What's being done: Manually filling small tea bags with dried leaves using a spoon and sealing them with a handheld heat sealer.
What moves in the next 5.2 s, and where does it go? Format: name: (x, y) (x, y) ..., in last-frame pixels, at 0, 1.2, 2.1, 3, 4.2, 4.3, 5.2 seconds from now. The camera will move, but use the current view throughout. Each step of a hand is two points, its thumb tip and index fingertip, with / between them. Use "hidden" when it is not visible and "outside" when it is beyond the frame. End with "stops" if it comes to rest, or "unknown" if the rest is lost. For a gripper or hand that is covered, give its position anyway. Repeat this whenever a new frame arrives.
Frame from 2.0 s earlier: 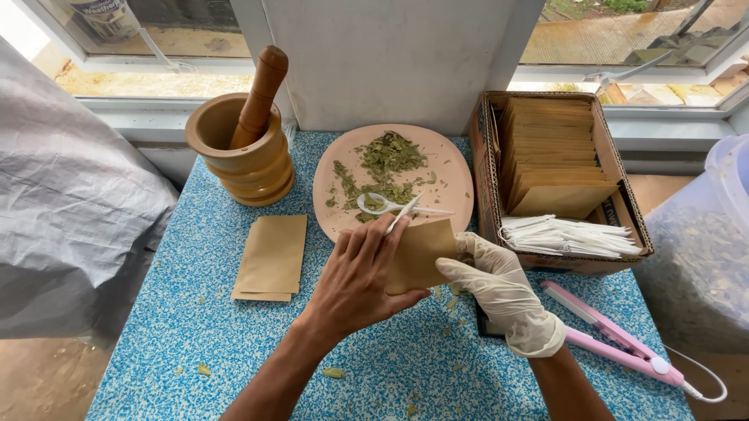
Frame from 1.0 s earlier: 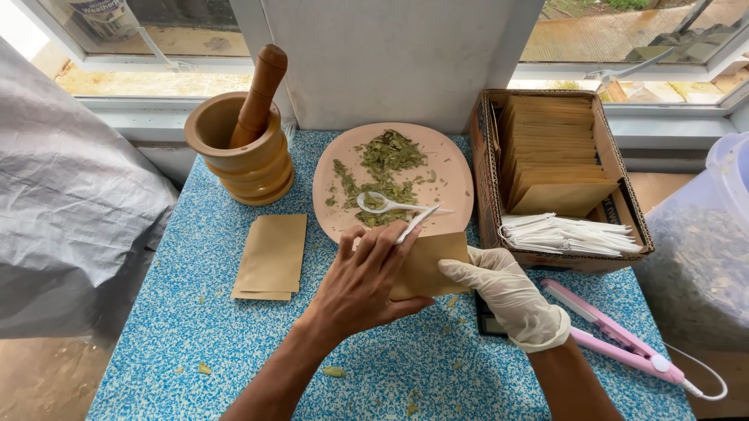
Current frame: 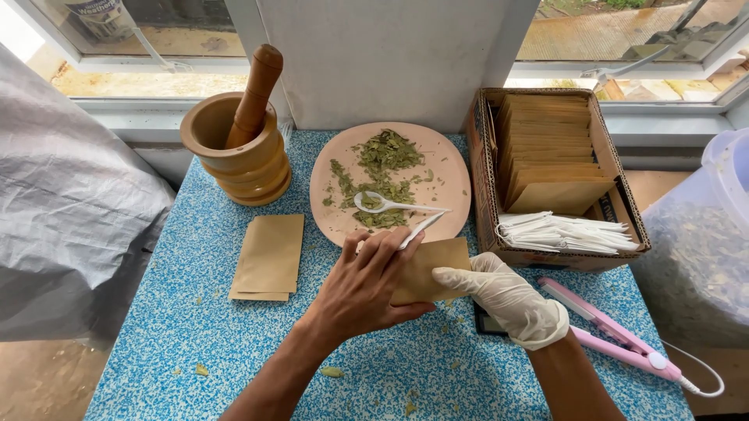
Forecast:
brown kraft paper pouch: (421, 272) (418, 270) (418, 270) (402, 255) (405, 284) (404, 283) (408, 274)
white filled tea bags: (420, 229) (416, 228) (413, 228) (397, 218) (404, 241) (403, 240) (395, 229)
left hand: (435, 303)/(423, 234) (431, 304)/(421, 233) (429, 305)/(416, 232) (415, 290)/(402, 221) (412, 331)/(410, 253) (412, 330)/(411, 253) (411, 332)/(403, 245)
right hand: (436, 279)/(429, 287) (422, 293)/(416, 280) (419, 296)/(414, 267) (454, 250)/(440, 238) (420, 310)/(414, 257) (423, 308)/(414, 261) (428, 302)/(421, 252)

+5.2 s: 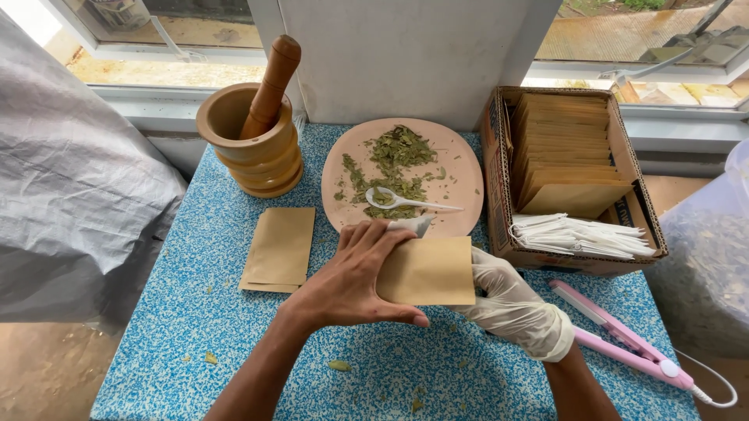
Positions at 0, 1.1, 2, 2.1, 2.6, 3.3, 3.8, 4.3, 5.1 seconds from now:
brown kraft paper pouch: (420, 271) (404, 255) (418, 265) (420, 266) (425, 269) (434, 245) (438, 240) stops
white filled tea bags: (410, 226) (404, 217) (421, 227) (423, 228) (427, 233) (372, 224) (372, 231) stops
left hand: (423, 329)/(417, 242) (420, 294)/(405, 224) (428, 299)/(419, 234) (429, 300)/(421, 234) (434, 302)/(427, 240) (394, 234)/(388, 231) (397, 232)/(388, 234) (400, 237)/(388, 243) (397, 229)/(388, 236)
right hand: (439, 300)/(433, 250) (453, 246)/(441, 239) (459, 234)/(456, 245) (463, 235)/(452, 246) (476, 238)/(446, 249) (487, 226)/(463, 236) (494, 221)/(478, 230) (505, 205)/(471, 230) (495, 214)/(460, 230)

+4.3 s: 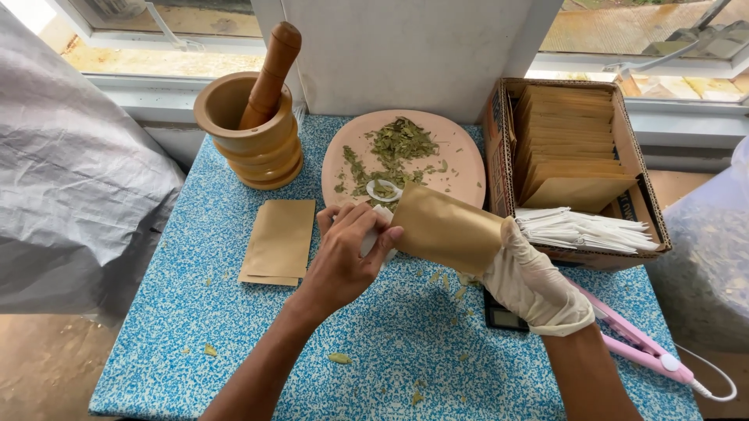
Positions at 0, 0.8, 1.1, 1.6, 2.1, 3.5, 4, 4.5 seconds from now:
brown kraft paper pouch: (447, 230) (444, 233) (431, 241) (415, 269) (408, 273) (387, 255) (385, 247) (393, 257)
white filled tea bags: (377, 229) (374, 226) (366, 219) (451, 236) (449, 243) (468, 217) (455, 227) (443, 223)
left hand: (401, 232)/(389, 237) (398, 223)/(389, 230) (386, 216)/(380, 225) (451, 328)/(443, 245) (444, 311)/(444, 248) (427, 302)/(423, 223) (431, 293)/(416, 212) (439, 302)/(429, 223)
right hand: (508, 199)/(473, 224) (498, 208)/(462, 224) (487, 223)/(458, 222) (472, 233)/(422, 243) (463, 224)/(408, 242) (468, 230)/(469, 215) (445, 242)/(466, 209) (437, 249)/(435, 238)

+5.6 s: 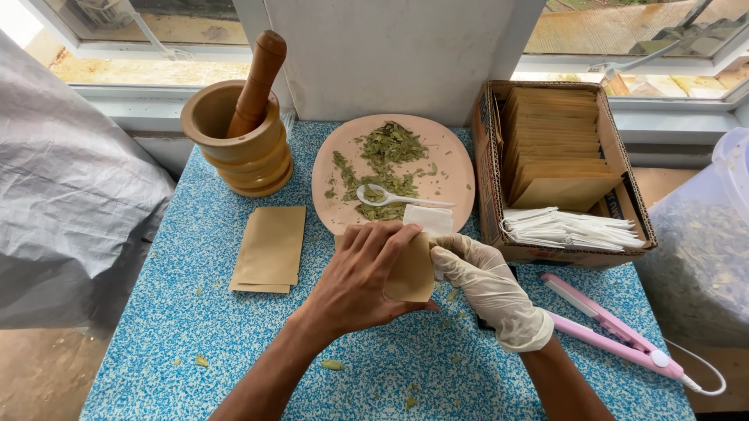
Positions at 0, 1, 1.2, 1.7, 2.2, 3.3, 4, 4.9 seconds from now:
brown kraft paper pouch: (387, 265) (386, 270) (386, 272) (383, 281) (390, 286) (386, 293) (385, 304) (392, 267)
white filled tea bags: (427, 229) (435, 231) (433, 235) (431, 243) (433, 244) (425, 244) (424, 249) (434, 234)
left hand: (433, 312)/(422, 226) (435, 310)/(425, 232) (438, 324)/(429, 236) (415, 271)/(443, 257) (425, 289)/(441, 282) (415, 276)/(428, 278) (417, 281)/(426, 284) (427, 300)/(431, 237)
right hand: (431, 256)/(426, 248) (426, 260)/(421, 251) (430, 264)/(423, 256) (433, 265)/(431, 259) (437, 268)/(435, 259) (423, 280)/(421, 264) (422, 285)/(418, 278) (420, 270)/(426, 247)

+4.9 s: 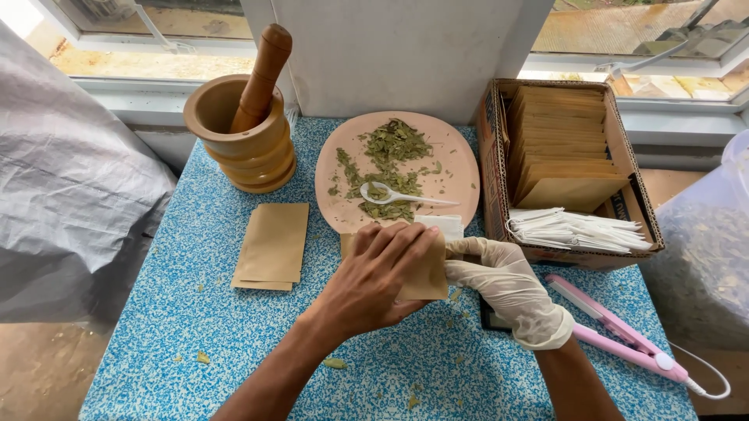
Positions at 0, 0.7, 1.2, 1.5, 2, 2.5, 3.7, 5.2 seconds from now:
brown kraft paper pouch: (396, 265) (397, 268) (398, 270) (400, 271) (405, 274) stops
white filled tea bags: (439, 233) (436, 234) (435, 235) (432, 233) (431, 233) (429, 238) (420, 237) (413, 239)
left hand: (431, 299)/(436, 236) (430, 300)/(440, 238) (425, 295)/(443, 241) (424, 297)/(446, 243) (429, 302)/(452, 248) (435, 311)/(460, 251) stops
right hand: (424, 269)/(430, 246) (425, 275)/(429, 252) (423, 268)/(424, 254) (423, 269)/(426, 254) (425, 274)/(427, 258) (424, 284)/(429, 257) (406, 280)/(411, 254) (405, 270)/(412, 247)

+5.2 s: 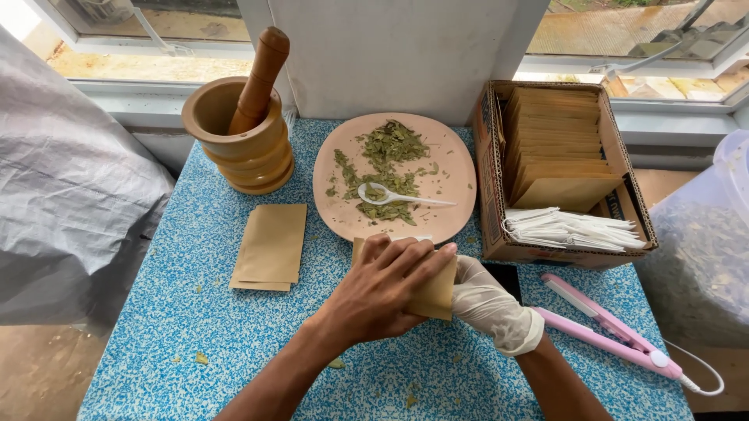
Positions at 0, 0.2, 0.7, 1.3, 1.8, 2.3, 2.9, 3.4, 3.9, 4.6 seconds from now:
brown kraft paper pouch: (405, 278) (404, 278) (380, 256) (381, 256) (383, 259) (381, 258) (390, 268) (406, 282) (410, 284) (409, 289)
white filled tea bags: (412, 239) (414, 238) (444, 224) (449, 222) (446, 223) (452, 219) (436, 229) (417, 240) stops
left hand: (435, 307)/(457, 252) (433, 307)/(457, 253) (407, 283)/(421, 229) (410, 283)/(422, 223) (416, 287)/(425, 226) (414, 284)/(425, 226) (415, 299)/(439, 241) (433, 311)/(459, 259) (432, 326)/(462, 275) (435, 330)/(459, 279)
right hand: (404, 270)/(410, 247) (402, 267)/(410, 245) (431, 257)/(435, 238) (427, 256)/(435, 234) (427, 256)/(433, 237) (430, 250)/(438, 234) (416, 270)/(421, 244) (414, 277)/(414, 259) (419, 274)/(417, 253) (432, 279)/(423, 253)

